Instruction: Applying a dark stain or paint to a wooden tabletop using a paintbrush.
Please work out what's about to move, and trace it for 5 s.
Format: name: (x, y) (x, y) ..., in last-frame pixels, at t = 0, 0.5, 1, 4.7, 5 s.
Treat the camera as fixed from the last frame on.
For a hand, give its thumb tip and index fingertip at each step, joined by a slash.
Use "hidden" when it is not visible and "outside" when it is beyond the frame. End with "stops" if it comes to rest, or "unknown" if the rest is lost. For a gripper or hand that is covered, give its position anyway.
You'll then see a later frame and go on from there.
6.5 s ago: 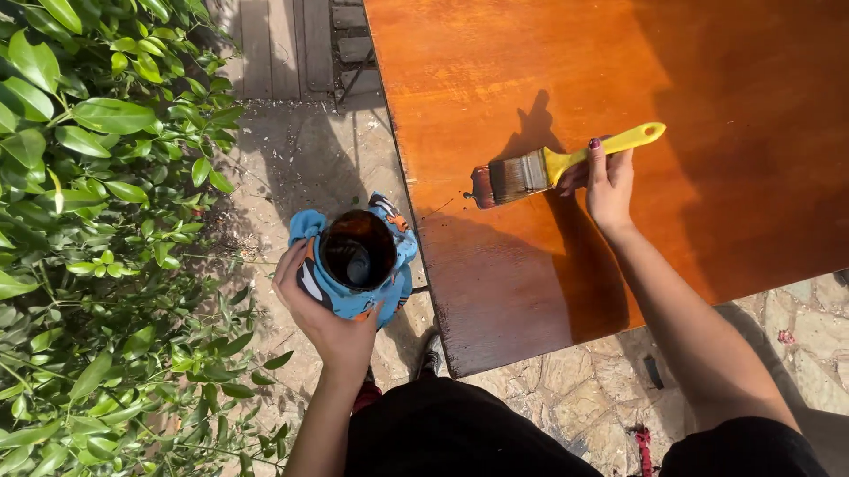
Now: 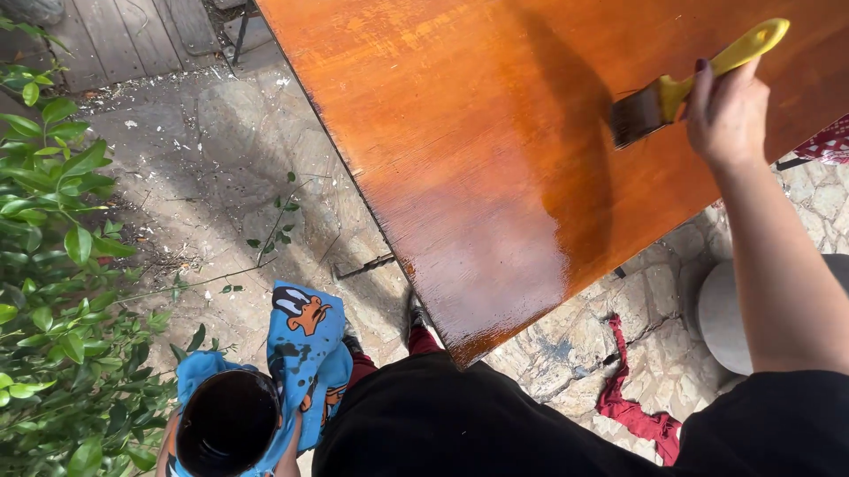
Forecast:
yellow-handled paintbrush: (679, 90) (457, 314) (696, 140) (708, 46) (418, 206)
stain can wrapped in blue cartoon cloth: hidden hidden (241, 396) (252, 307) (288, 275)
right hand: (692, 66)/(711, 64) (498, 337)/(486, 325) (716, 123)/(729, 119) (712, 33)/(748, 5) (427, 196)/(438, 185)

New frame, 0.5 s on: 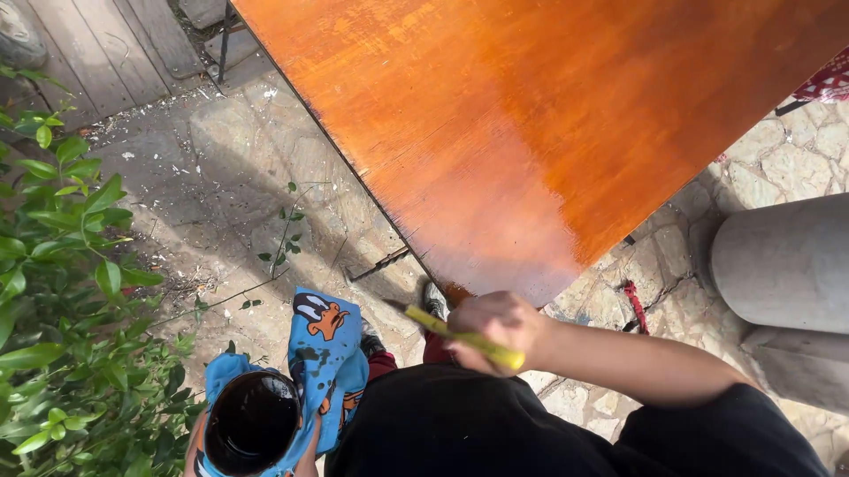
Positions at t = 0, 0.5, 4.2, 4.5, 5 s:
yellow-handled paintbrush: (438, 326) (666, 117) (665, 20) (381, 225) (419, 280)
stain can wrapped in blue cartoon cloth: hidden (225, 438) (232, 343) (264, 307) (261, 335)
right hand: (481, 345)/(467, 334) (684, 96)/(697, 92) (668, 5)/outside (389, 213)/(398, 202) (474, 229)/(456, 240)

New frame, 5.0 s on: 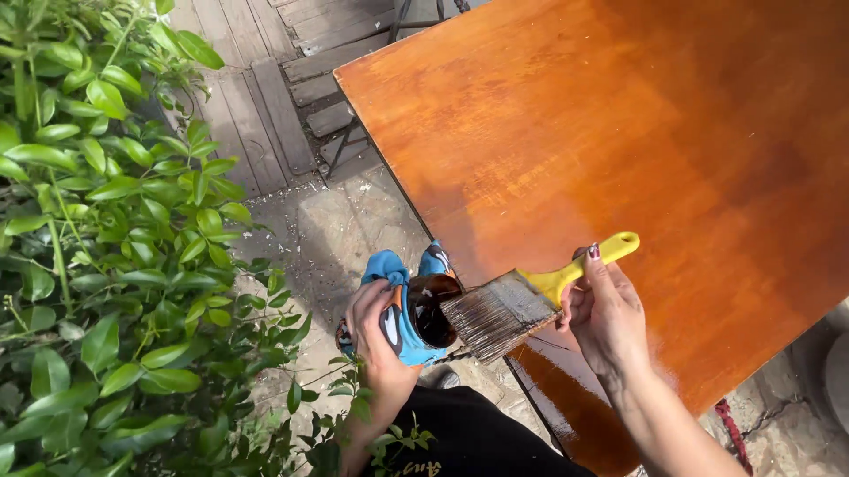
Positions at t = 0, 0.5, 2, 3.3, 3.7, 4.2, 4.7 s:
yellow-handled paintbrush: (541, 291) (531, 314) (606, 220) (726, 93) (579, 236) outside (605, 250)
stain can wrapped in blue cartoon cloth: (418, 315) (413, 323) (398, 327) (393, 305) (416, 265) (414, 271) (412, 276)
left hand: (435, 322)/(392, 289) (429, 322)/(400, 305) (432, 351)/(360, 307) (427, 322)/(358, 283) (446, 284)/(384, 240) unknown
right hand: (598, 253)/(579, 261) (562, 316)/(576, 307) (657, 216)/(644, 220) (746, 90)/(748, 80) (585, 244)/(581, 222) outside (610, 258)/(623, 247)

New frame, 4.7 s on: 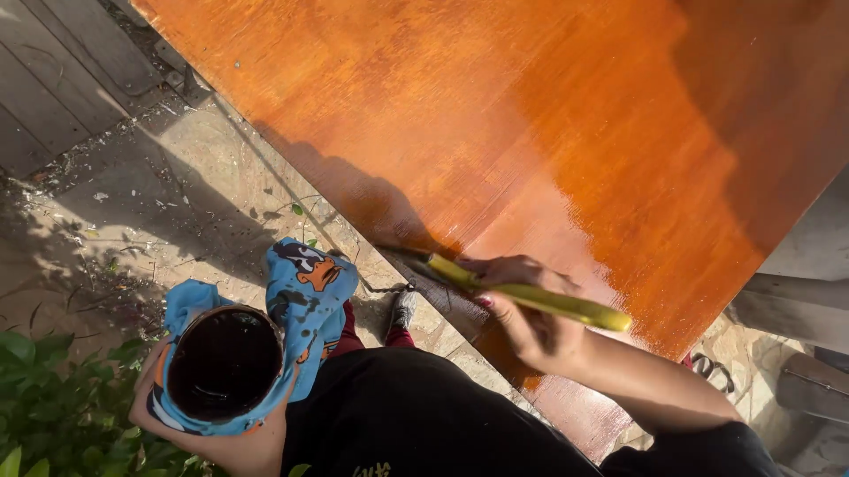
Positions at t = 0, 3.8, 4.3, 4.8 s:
yellow-handled paintbrush: (478, 282) (470, 142) (709, 4) (439, 340)
stain can wrapped in blue cartoon cloth: (232, 364) hidden hidden (202, 289)
right hand: (485, 289)/(498, 280) (473, 152)/(469, 153) outside/(765, 2) (441, 344)/(452, 326)

